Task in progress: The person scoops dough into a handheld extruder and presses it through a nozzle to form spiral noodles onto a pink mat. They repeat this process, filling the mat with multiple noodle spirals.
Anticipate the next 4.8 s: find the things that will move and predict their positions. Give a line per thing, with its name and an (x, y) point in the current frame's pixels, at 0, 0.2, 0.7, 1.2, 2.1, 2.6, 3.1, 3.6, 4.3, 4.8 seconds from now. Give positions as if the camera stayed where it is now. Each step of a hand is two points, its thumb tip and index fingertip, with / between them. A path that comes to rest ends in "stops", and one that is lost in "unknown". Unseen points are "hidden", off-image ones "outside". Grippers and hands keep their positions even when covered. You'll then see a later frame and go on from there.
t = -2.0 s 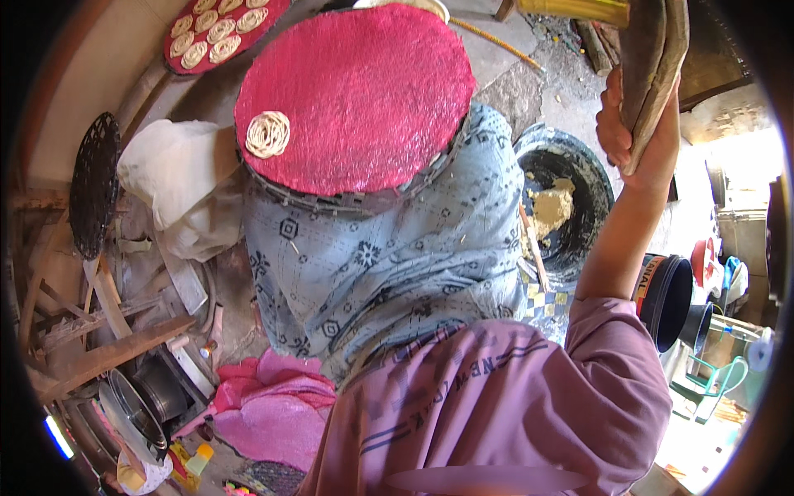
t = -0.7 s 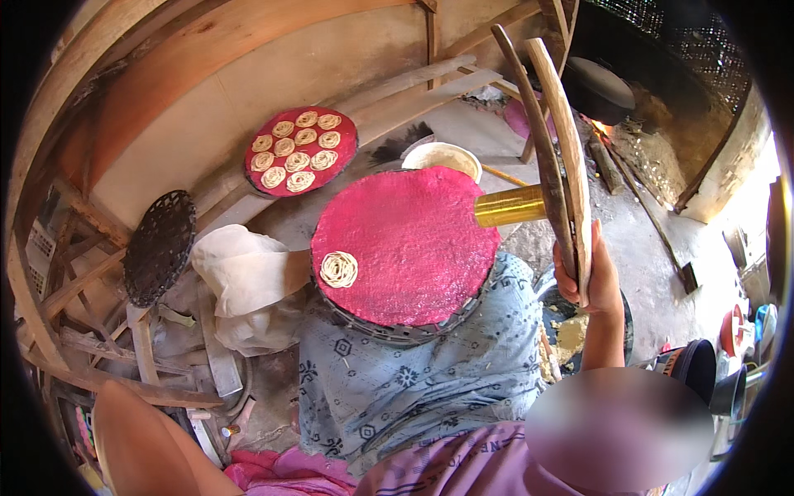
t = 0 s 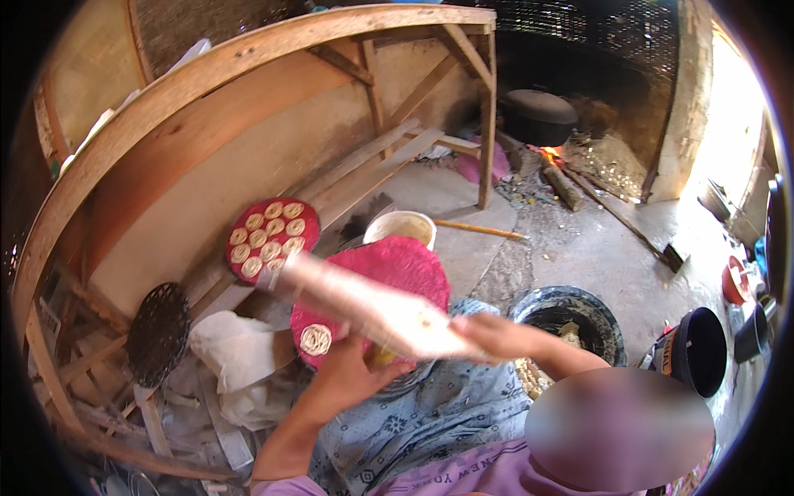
brass extruder barrel with dark wooden handles: (378, 347) (385, 373) (555, 341) (532, 311) (533, 285) (545, 291) (538, 291) (545, 302) (562, 266) (554, 261)
light wooden extruder plunger: (391, 316) (413, 358) (569, 295) (605, 325) hidden hidden hidden hidden (498, 228) (488, 232)
narrow dough spatula: (547, 390) (547, 390) (547, 390) (547, 390) (550, 392) (532, 377) (534, 366) (543, 381) (610, 282) (618, 278)
left hand: (402, 368)/(381, 324) (440, 376)/(442, 354) (546, 364)/(539, 360) (553, 319)/(549, 293) (551, 288)/(547, 274) (560, 294)/(555, 282) (554, 295)/(549, 280) (547, 299)/(547, 287) (568, 266)/(568, 250) (553, 264)/(553, 251)
right hand: (455, 320)/(448, 346) (476, 345)/(475, 351) (551, 309)/(550, 275) (646, 324)/(634, 324) (551, 397)/(551, 399) (532, 386)/(533, 387) (540, 378)/(537, 375) (550, 389)/(549, 384) (630, 312)/(623, 292) (660, 317)/(646, 290)

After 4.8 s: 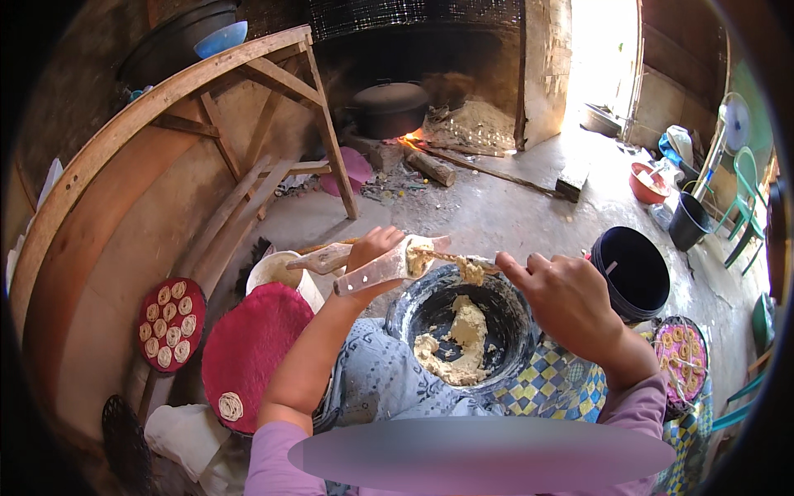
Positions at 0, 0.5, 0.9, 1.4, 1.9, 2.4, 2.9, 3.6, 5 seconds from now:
brass extruder barrel with dark wooden handles: (407, 259) (404, 254) (391, 219) (268, 256) (282, 369) (313, 415) (199, 357) (191, 364) (198, 344)
light wooden extruder plunger: (328, 258) (325, 268) (347, 282) (366, 294) (353, 291) (278, 388) (189, 319) (176, 341) (191, 322)
narrow dough spatula: (462, 262) (463, 277) (441, 257) (458, 323) (466, 358) (471, 379) stops
left hand: (408, 262)/(402, 250) (412, 257)/(403, 244) (404, 219)/(399, 212) (273, 238)/(269, 242) (301, 370)/(282, 353) (335, 428)/(321, 388) (112, 339)/(121, 315) (126, 368)/(130, 357) (188, 345)/(214, 348)
right hand: (537, 280)/(507, 259) (515, 293)/(494, 271) (481, 293)/(472, 270) (439, 346)/(440, 349) (384, 300)/(350, 304) (312, 397)/(300, 369) (216, 300)/(250, 344) (184, 327)/(220, 349) (211, 315)/(234, 331)

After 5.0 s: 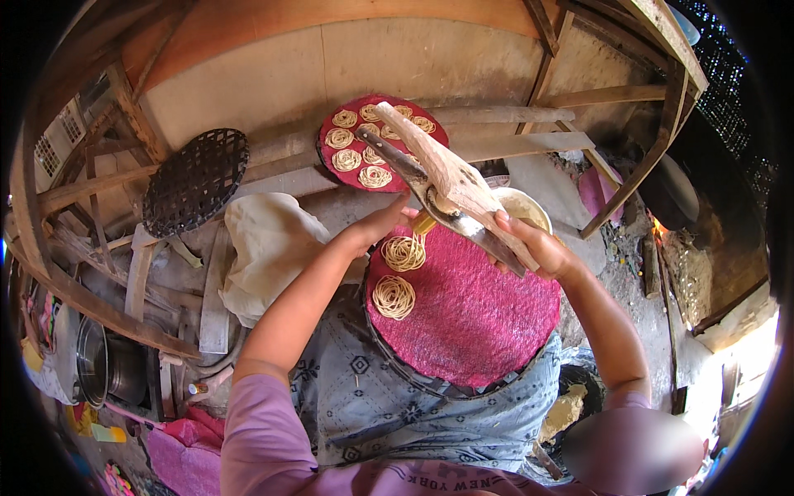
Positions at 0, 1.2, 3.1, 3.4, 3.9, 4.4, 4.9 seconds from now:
brass extruder barrel with dark wooden handles: (437, 208) (467, 208) (474, 198) (482, 195) (503, 193) (498, 204) (488, 203)
light wooden extruder plunger: (457, 184) (502, 184) (489, 176) (503, 179) (523, 174) (518, 184) (495, 180)
left hand: (408, 189)/(417, 213) (336, 109)/(396, 103) (454, 183)/(447, 200) (442, 202)/(433, 192) (465, 222)/(456, 224) (396, 90)/(459, 87) (408, 119)/(433, 111)
right hand: (502, 212)/(483, 238) (549, 220)/(514, 246) (529, 196)/(514, 225) (540, 198)/(522, 227) (564, 202)/(541, 230) (562, 206)/(541, 242) (530, 185)/(523, 224)

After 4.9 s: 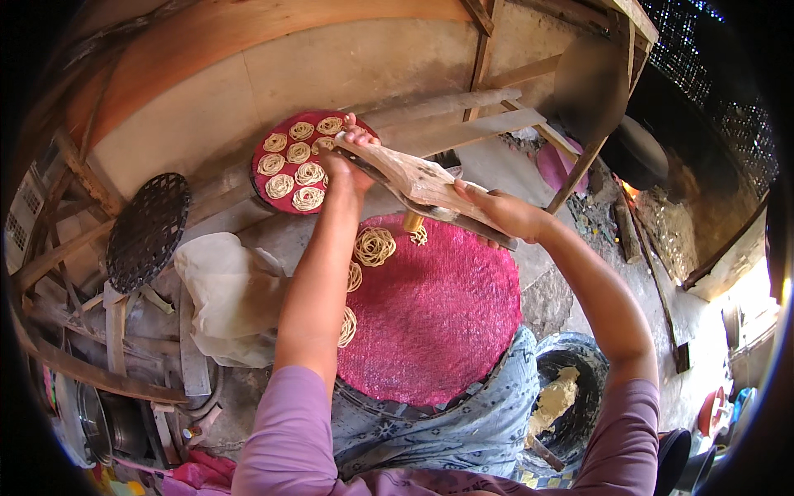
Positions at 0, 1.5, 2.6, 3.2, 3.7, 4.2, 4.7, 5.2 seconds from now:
brass extruder barrel with dark wooden handles: (421, 207) (449, 202) (461, 218) (479, 232) (490, 221) (489, 214) (516, 211) (414, 436)
light wooden extruder plunger: (424, 181) (463, 175) (470, 195) (490, 208) (503, 197) (504, 190) (534, 191) (424, 420)
left hand: (328, 133)/(350, 120) (427, 187)/(421, 199) (353, 140)/(382, 146) (372, 144)/(398, 159) (464, 173)/(474, 192) (476, 184)/(476, 209) (455, 225)/(448, 219) (454, 436)/(478, 412)
right hand: (459, 181)/(464, 222) (501, 189)/(492, 221) (506, 195)/(523, 246) (524, 209)/(531, 248) (542, 205)/(534, 239) (539, 202)/(533, 233) (568, 207)/(561, 245) (487, 434)/(486, 410)

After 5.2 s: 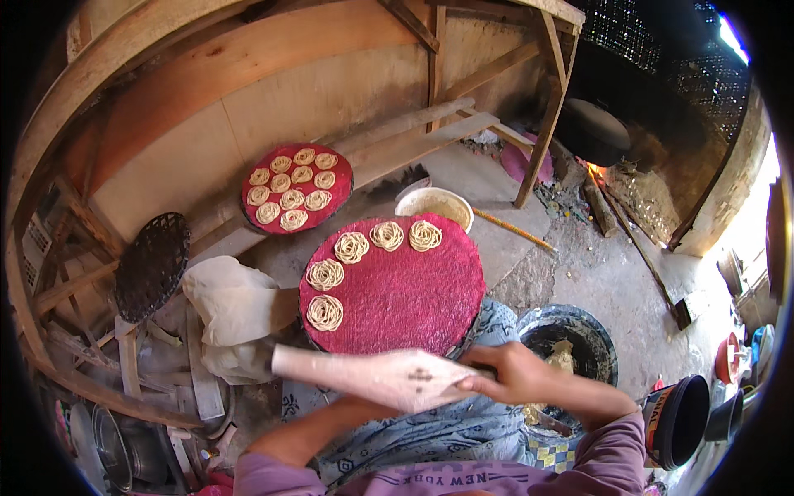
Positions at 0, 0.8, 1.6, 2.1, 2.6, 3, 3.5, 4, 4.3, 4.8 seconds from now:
brass extruder barrel with dark wooden handles: (403, 399) (524, 347) (541, 267) (558, 234) (546, 235) (536, 234) (592, 225) (579, 277) (578, 299) (614, 266)
light wooden extruder plunger: (407, 379) (618, 350) (574, 339) (551, 336) (544, 329) (577, 305) (583, 264) (535, 214) (530, 228) (533, 244)
narrow dough spatula: (552, 424) (552, 424) (552, 424) (582, 400) (587, 369) (577, 358) (560, 381) (523, 382) (548, 394) (638, 329)
left hand: (442, 398)/(461, 374) (527, 361)/(525, 347) (552, 250)/(546, 260) (568, 218)/(567, 243) (554, 221)/(555, 246) (543, 220)/(545, 228) (605, 240)/(609, 215) (579, 266)/(586, 252) (576, 288)/(580, 278) (613, 273)/(618, 260)
right hand: (464, 383)/(464, 367) (626, 287)/(629, 262) (556, 375)/(558, 376) (594, 420)/(589, 420) (599, 399)/(598, 380) (582, 392)/(584, 374) (568, 398)/(568, 389) (524, 395)/(522, 394) (551, 404)/(551, 395) (620, 369)/(637, 339)

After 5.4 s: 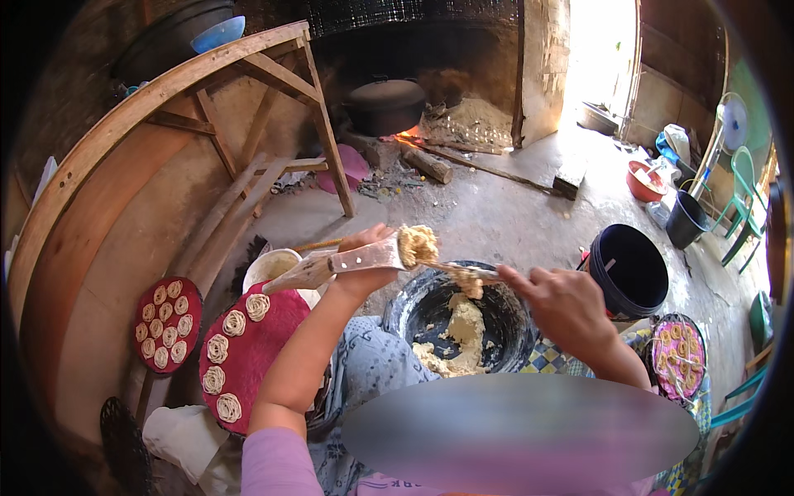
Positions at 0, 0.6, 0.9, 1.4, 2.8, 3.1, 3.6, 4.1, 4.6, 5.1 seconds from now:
brass extruder barrel with dark wooden handles: (397, 252) (422, 266) (400, 251) (398, 231) (292, 366) (308, 405) (268, 406) (238, 390) (227, 390) (236, 395)
light wooden extruder plunger: (310, 272) (324, 271) (306, 283) (317, 278) (367, 284) (281, 377) (258, 345) (222, 361) (212, 364) (222, 370)
narrow dough spatula: (465, 272) (464, 269) (479, 273) (448, 276) (428, 393) hidden hidden hidden hidden hidden
left hand: (401, 248)/(393, 246) (424, 262)/(413, 252) (410, 248)/(398, 242) (405, 236)/(398, 228) (310, 371)/(291, 351) (340, 411)/(326, 378) (161, 418)/(167, 354) (160, 382)/(164, 366) (153, 384)/(154, 370) (163, 385)/(166, 376)
right hand: (531, 285)/(501, 265) (507, 284)/(478, 263) (525, 295)/(512, 271) (472, 313)/(468, 286) (385, 314)/(366, 294) (327, 414)/(288, 338) (292, 350)/(327, 411) (231, 349)/(276, 370) (218, 351)/(264, 371) (234, 359)/(285, 376)

